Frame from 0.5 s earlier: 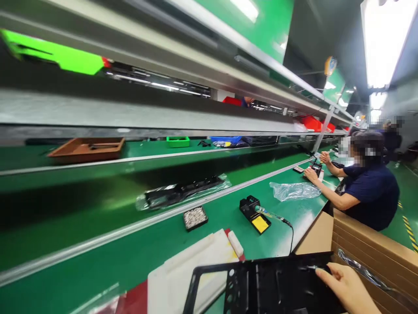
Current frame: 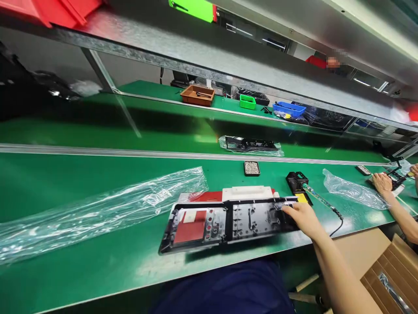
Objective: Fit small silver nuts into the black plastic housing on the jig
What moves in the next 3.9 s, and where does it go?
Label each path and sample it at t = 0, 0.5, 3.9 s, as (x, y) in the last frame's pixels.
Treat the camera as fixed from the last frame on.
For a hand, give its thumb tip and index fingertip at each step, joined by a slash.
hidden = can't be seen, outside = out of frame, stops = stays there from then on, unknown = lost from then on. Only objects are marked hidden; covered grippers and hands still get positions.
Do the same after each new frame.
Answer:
black plastic housing: (232, 223) (217, 209) (214, 202)
right hand: (279, 201)/(295, 214) (260, 196)/(270, 203) (259, 170)/(263, 172)

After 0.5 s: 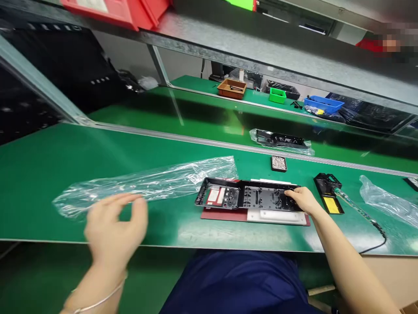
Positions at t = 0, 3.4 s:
left hand: (151, 198)/(150, 197) (253, 211)/(261, 214)
right hand: (284, 191)/(294, 200) (284, 165)/(288, 168)

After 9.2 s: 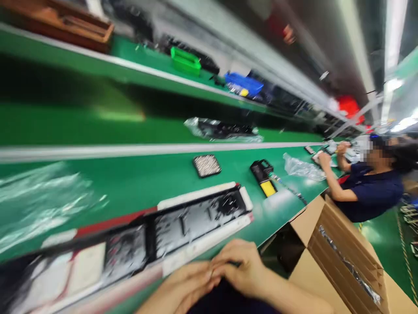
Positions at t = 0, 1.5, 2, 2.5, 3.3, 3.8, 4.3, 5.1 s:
small silver nut: hidden (216, 266) hidden hidden (218, 202) stops
right hand: (211, 278)/(209, 273) (215, 266)/(213, 254) (219, 267)/(216, 260) (215, 271)/(215, 266) (220, 200)/(218, 202) (217, 200)/(216, 202) (215, 200)/(215, 202) (214, 277)/(202, 278)

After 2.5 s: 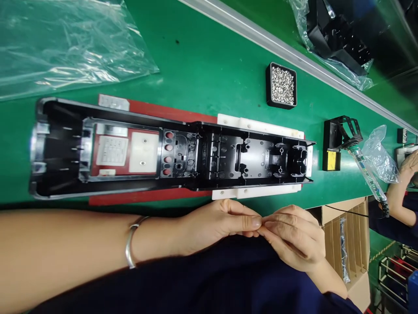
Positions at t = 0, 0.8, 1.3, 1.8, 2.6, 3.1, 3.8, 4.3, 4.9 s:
small silver nut: hidden (289, 153) (281, 151) stops
small silver nut: hidden hidden hidden hidden hidden hidden (283, 175) (278, 173) (271, 178)
left hand: (266, 225)/(258, 238) (263, 216)/(267, 226) (258, 219)/(266, 223) (258, 221)/(265, 224) (255, 198)/(269, 206) (258, 206)/(267, 209) (260, 207)/(268, 212) (259, 205)/(268, 214) (259, 201)/(270, 209)
right hand: (262, 227)/(267, 229) (292, 151)/(293, 154) (285, 147)/(285, 151) (283, 147)/(284, 150) (253, 222)/(244, 220) (252, 216)/(246, 219) (290, 172)/(288, 175) (283, 168)/(283, 170) (268, 216)/(262, 216)

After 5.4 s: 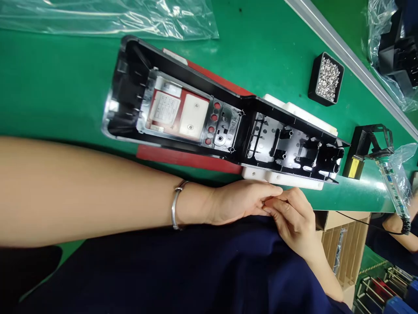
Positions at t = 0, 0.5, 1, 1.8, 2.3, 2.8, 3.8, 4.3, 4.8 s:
small silver nut: hidden (296, 210) (289, 162) (276, 160) stops
small silver nut: hidden hidden hidden hidden hidden (305, 155) (293, 136) (298, 134) (284, 136)
left hand: (290, 190)/(289, 198) (292, 187)/(290, 204) (301, 184)/(292, 205) (292, 185)/(290, 202) (292, 190)/(286, 197) (291, 188)/(291, 199) (289, 189)/(292, 201) (287, 190)/(292, 202) (286, 203)/(287, 210)
right hand: (272, 205)/(266, 205) (297, 211)/(298, 215) (291, 159)/(290, 162) (291, 194)/(289, 192) (267, 204)/(261, 202) (306, 154)/(311, 158) (289, 132)/(292, 131) (297, 130)/(298, 129) (397, 173)/(389, 178)

